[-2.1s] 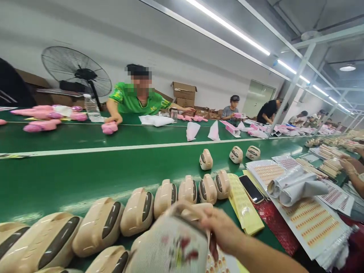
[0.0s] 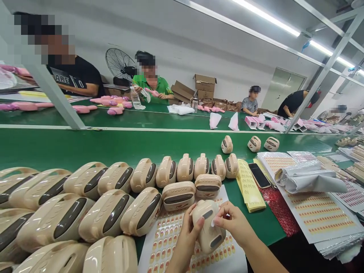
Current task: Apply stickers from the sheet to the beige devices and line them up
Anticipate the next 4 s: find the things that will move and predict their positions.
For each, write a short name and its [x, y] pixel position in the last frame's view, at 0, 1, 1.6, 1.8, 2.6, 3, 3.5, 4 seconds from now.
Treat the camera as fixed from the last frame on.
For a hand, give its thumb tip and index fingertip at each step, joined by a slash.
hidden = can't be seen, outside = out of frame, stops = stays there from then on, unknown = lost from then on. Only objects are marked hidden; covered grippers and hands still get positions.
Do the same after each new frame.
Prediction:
beige device with handle and cartoon print: [208, 225] hidden outside outside outside outside outside outside
right hand: [212, 220]/[217, 221] [247, 191]/[246, 189] outside [200, 270]/outside outside outside/[189, 258] outside/[192, 259] outside/[199, 252]

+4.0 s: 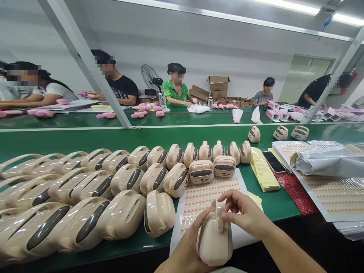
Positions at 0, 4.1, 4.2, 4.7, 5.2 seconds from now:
beige device with handle and cartoon print: [215, 237] [230, 129] stops
beige device with handle and cartoon print: [159, 214] [184, 218] [179, 218] [168, 222] [188, 219]
left hand: [216, 263]/[205, 209] [157, 220]/[170, 205] [155, 222]/[165, 206] [146, 231]/[154, 209] [174, 222]/[180, 206]
right hand: [220, 217]/[218, 202] [228, 227]/[221, 216] [212, 245]/[207, 227] [200, 229]/[203, 238] [202, 211]/[207, 223]

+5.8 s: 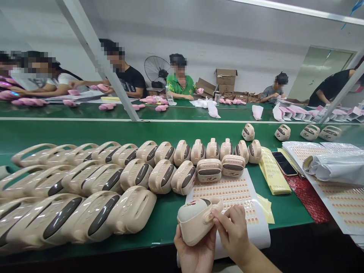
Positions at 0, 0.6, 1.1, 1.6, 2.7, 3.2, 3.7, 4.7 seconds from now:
beige device with handle and cartoon print: [196, 220] [201, 221] [219, 234] [220, 234] [222, 123] [230, 125] [238, 129] [238, 129]
beige device with handle and cartoon print: [233, 166] [233, 166] [233, 166] [233, 166] [233, 166] [233, 166] [239, 168] [162, 229]
left hand: [181, 224]/[195, 205] [185, 221]/[200, 208] [214, 260]/[212, 212] [215, 260]/[215, 213] unknown
right hand: [217, 219]/[210, 211] [213, 212]/[219, 208] [221, 221]/[218, 203] [225, 222]/[219, 211] [231, 118]/[228, 117] [226, 121]/[225, 120] [248, 160]/[242, 159] [198, 237]/[201, 246]

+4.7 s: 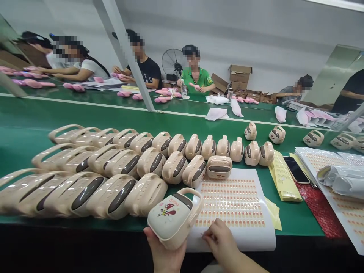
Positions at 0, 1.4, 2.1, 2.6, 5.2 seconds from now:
beige device with handle and cartoon print: [172, 218] [207, 217] [219, 222] [222, 225] [250, 131]
beige device with handle and cartoon print: [267, 154] [267, 154] [267, 154] [267, 154] [262, 183]
left hand: [144, 229]/[162, 207] [192, 213]/[205, 203] [219, 253]/[209, 200] [220, 247]/[220, 208] [234, 203]/[239, 188]
right hand: [204, 231]/[206, 240] [226, 202]/[227, 196] [236, 203]/[232, 192] [235, 212]/[230, 208] [270, 174]/[262, 171]

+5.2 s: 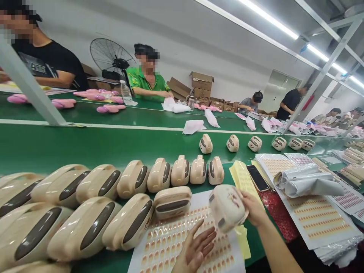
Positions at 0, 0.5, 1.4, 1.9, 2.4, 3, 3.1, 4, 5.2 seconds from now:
beige device with handle and cartoon print: [227, 208] outside outside outside outside outside outside outside [221, 146]
white sheet of orange stickers: [188, 241] [188, 262] [188, 269] outside stops
left hand: [193, 257]/[202, 223] outside/[151, 252] outside/[143, 258] outside/[157, 253] [159, 272]/[172, 255] outside/[183, 262] outside/[183, 261] outside [202, 201]/[208, 190]
right hand: [235, 194]/[227, 190] [229, 258]/[218, 245] [231, 272]/outside outside outside [221, 237]/[226, 238] [228, 230]/[230, 224] outside/[211, 268] [230, 143]/[228, 143]

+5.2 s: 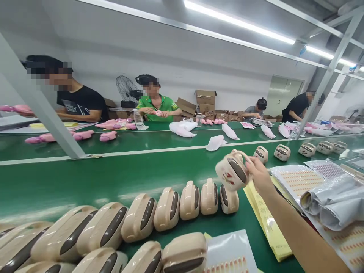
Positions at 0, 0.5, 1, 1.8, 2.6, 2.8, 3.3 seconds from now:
beige device with handle and cartoon print: [233, 171] [212, 161] [225, 172] stops
beige device with handle and cartoon print: [229, 199] [229, 199] [246, 250] outside outside outside outside
right hand: [242, 162]/[240, 162] [213, 164]/[216, 158] [247, 226]/[239, 225] outside outside outside outside

